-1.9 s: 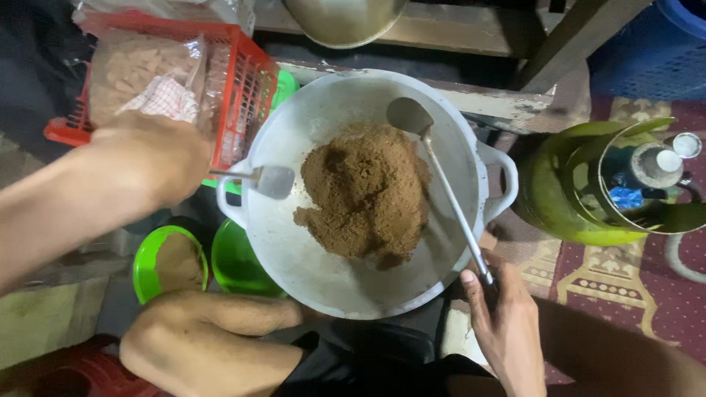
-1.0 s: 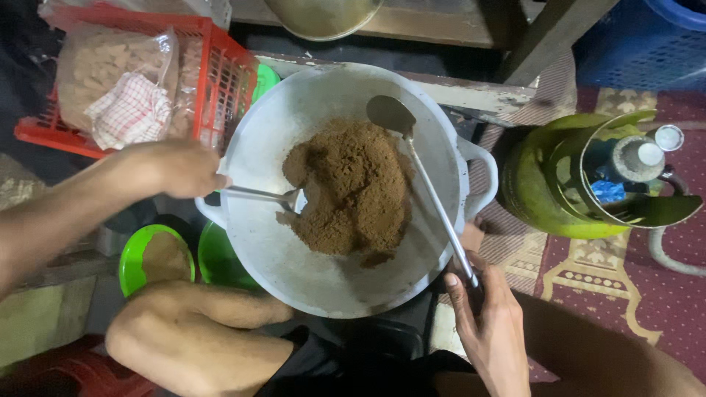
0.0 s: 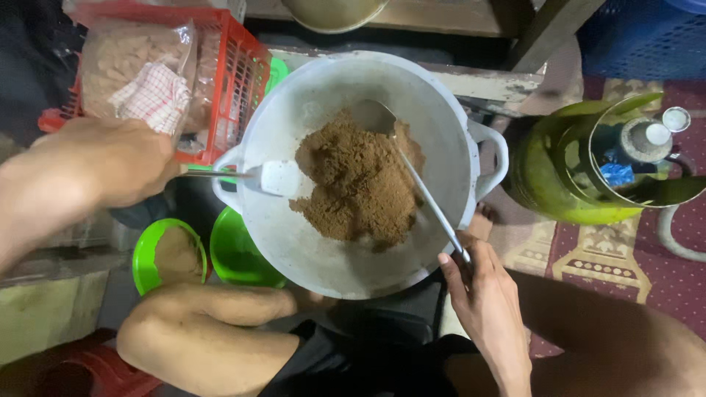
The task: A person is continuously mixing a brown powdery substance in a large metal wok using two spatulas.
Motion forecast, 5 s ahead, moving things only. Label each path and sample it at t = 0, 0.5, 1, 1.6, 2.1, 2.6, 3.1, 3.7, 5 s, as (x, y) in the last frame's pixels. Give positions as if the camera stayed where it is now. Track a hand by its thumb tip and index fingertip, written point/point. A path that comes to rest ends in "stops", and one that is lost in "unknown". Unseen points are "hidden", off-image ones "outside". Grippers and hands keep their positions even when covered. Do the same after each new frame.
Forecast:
perforated metal spatula: (221, 174) (224, 190) (273, 201) (289, 234) (322, 248) (295, 214) (246, 157) (316, 208) (245, 217)
solid metal spatula: (425, 193) (435, 190) (438, 188) (422, 182) (429, 166) (440, 166) (436, 175) (453, 174) (447, 179)
left hand: (172, 169)/(144, 168) (139, 126)/(163, 165) (253, 191)/(222, 201) (267, 252)/(251, 272) (295, 267)/(294, 293) (265, 257)/(261, 259) (205, 173)/(204, 185) (298, 206)/(275, 221) (200, 239)/(176, 255)
right hand: (444, 259)/(455, 239) (452, 261)/(464, 235) (453, 254)/(466, 229) (452, 254)/(452, 222) (455, 242)/(462, 215) (462, 242)/(469, 215) (450, 243)/(464, 218) (462, 242)/(476, 216) (455, 246)/(474, 222)

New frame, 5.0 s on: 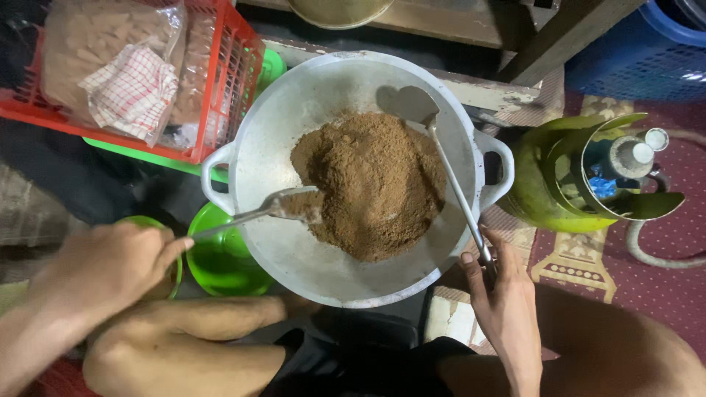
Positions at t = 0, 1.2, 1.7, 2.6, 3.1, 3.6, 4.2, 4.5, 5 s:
perforated metal spatula: (237, 221) (347, 247) (363, 216) (242, 217) (239, 176) (282, 226) (364, 218) (360, 198) (340, 217)
solid metal spatula: (456, 187) (471, 178) (464, 187) (458, 183) (458, 184) (461, 180) (462, 177) (468, 182) (479, 192)
left hand: (188, 245)/(158, 263) (326, 258)/(318, 282) (345, 235)/(348, 261) (184, 248)/(157, 272) (210, 155)/(183, 148) (260, 220)/(225, 225) (344, 235)/(336, 262) (347, 232)/(351, 253) (311, 271)/(321, 283)
right hand: (465, 256)/(480, 232) (477, 256)/(493, 228) (471, 260)/(488, 232) (468, 261)/(483, 232) (468, 260)/(483, 233) (469, 258)/(484, 230) (472, 261)/(487, 233) (476, 262)/(490, 232) (506, 279)/(515, 228)

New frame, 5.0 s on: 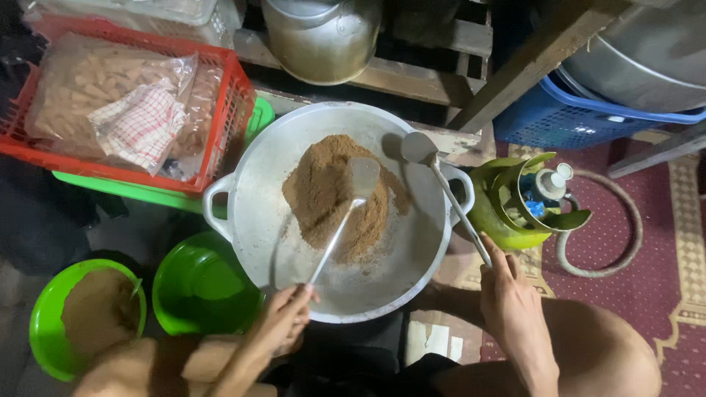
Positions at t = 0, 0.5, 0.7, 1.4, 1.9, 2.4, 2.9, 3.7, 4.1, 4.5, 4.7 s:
perforated metal spatula: (334, 239) (270, 185) (257, 167) (209, 180) (228, 193) (227, 195) (208, 181) (201, 169) (202, 163) (220, 165) (225, 168)
solid metal spatula: (456, 207) (445, 207) (426, 220) (406, 166) (381, 196) (406, 141) (413, 149) (418, 252) (426, 237) (392, 235) (431, 212)
left hand: (309, 291)/(318, 304) (229, 244)/(226, 240) (209, 238)/(206, 232) (169, 279)/(183, 271) (186, 285)/(196, 277) (186, 286)/(198, 279) (171, 256)/(183, 251) (158, 254)/(170, 245) (159, 245)/(172, 239) (169, 241)/(184, 236) (174, 239)/(185, 236)
right hand: (484, 274)/(485, 234) (493, 272)/(475, 226) (472, 272)/(449, 230) (437, 179)/(425, 163) (445, 203)/(400, 187) (472, 161)/(436, 141) (487, 172)/(453, 150) (451, 271)/(434, 254) (497, 298)/(462, 253) (449, 273)/(417, 245) (494, 249)/(460, 219)

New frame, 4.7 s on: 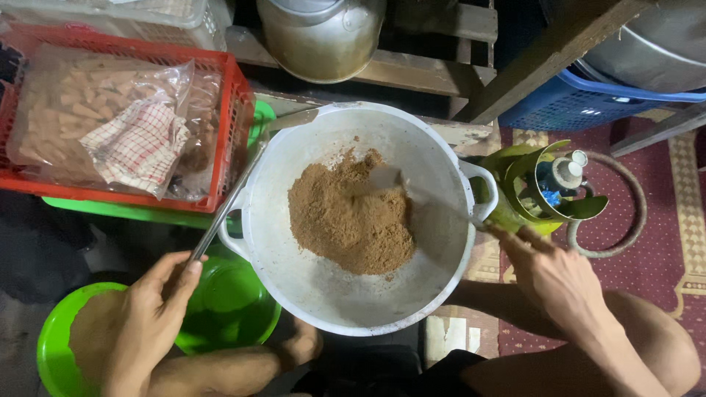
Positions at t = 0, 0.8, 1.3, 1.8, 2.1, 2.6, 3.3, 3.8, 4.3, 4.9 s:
perforated metal spatula: (239, 185) (233, 243) (263, 237) (281, 235) (257, 238) (206, 253) (284, 251) (238, 237) (256, 195) (269, 239)
solid metal spatula: (458, 213) (490, 215) (451, 226) (437, 231) (461, 217) (467, 164) (438, 180) (482, 194) (471, 222) (457, 215)
left hand: (195, 268)/(204, 262) (197, 267)/(178, 286) (246, 253)/(244, 261) (293, 240)/(284, 251) (256, 253)/(247, 243) (235, 245)/(227, 247) (293, 251)/(289, 271) (246, 248)/(237, 240) (284, 192)/(277, 200) (290, 230)/(284, 243)
right hand: (528, 249)/(489, 219) (538, 216)/(518, 212) (467, 234)/(461, 236) (430, 233)/(425, 223) (470, 225)/(452, 209) (460, 163)/(468, 177) (438, 188)/(440, 193) (488, 200)/(464, 196) (446, 232)/(460, 238) (450, 223)/(444, 222)

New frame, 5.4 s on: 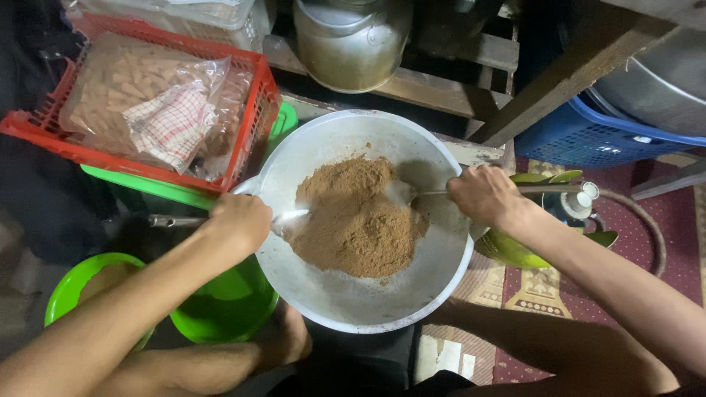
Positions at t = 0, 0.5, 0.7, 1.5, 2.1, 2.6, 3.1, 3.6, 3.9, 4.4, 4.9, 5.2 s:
perforated metal spatula: (237, 221) (267, 249) (240, 251) (250, 240) (280, 195) (285, 203) (210, 233) (274, 254) (267, 239) (263, 202) (271, 226) (229, 260)
solid metal spatula: (480, 192) (441, 193) (463, 177) (447, 171) (455, 224) (466, 229) (471, 214) (439, 209) (475, 192) (449, 239) (474, 226) (460, 201)
left hand: (269, 215)/(256, 226) (299, 242)/(287, 252) (263, 248)/(258, 262) (274, 234)/(266, 247) (303, 203)/(296, 203) (303, 209)/(288, 220) (243, 232)/(232, 244) (300, 242)/(285, 267) (282, 244)/(269, 252) (281, 208)/(277, 217) (291, 221)/(275, 239) (258, 257)/(237, 271)
right hand: (461, 195)/(468, 202) (437, 204)/(437, 210) (462, 185)/(455, 186) (442, 182)/(454, 191) (447, 245)/(444, 234) (472, 240)/(462, 239) (459, 218)/(460, 224) (439, 217)/(438, 223) (482, 210)/(477, 212) (431, 240)/(439, 249) (474, 236)/(456, 229) (456, 202)/(433, 190)

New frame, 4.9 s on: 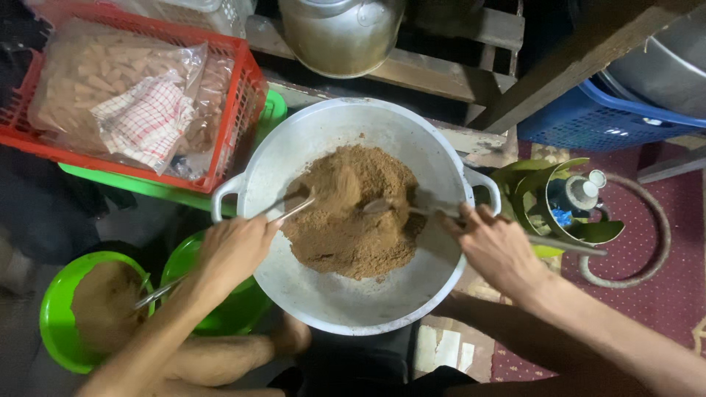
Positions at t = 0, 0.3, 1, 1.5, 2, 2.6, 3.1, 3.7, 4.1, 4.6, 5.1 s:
perforated metal spatula: (259, 228) (217, 265) (190, 264) (269, 243) (228, 230) (250, 249) (243, 230) (274, 190) (267, 210) (226, 241) (246, 259)
solid metal spatula: (474, 223) (459, 196) (486, 208) (467, 213) (454, 245) (448, 200) (478, 202) (452, 237) (468, 247) (435, 178) (483, 171)
left hand: (279, 223)/(264, 241) (247, 260)/(227, 275) (219, 251)/(217, 264) (287, 239)/(276, 250) (248, 234)/(234, 239) (276, 236)/(269, 256) (255, 235)/(248, 238) (302, 198)/(289, 194) (300, 205)/(289, 212) (234, 242)/(239, 235) (262, 250)/(257, 267)
right hand: (474, 234)/(455, 226) (455, 197)/(431, 184) (460, 217)/(462, 219) (465, 221)/(453, 222) (466, 266)/(462, 267) (432, 210)/(432, 204) (488, 220)/(469, 207) (438, 245)/(442, 248) (474, 259)/(447, 244) (439, 186)/(429, 179) (486, 183)/(493, 187)

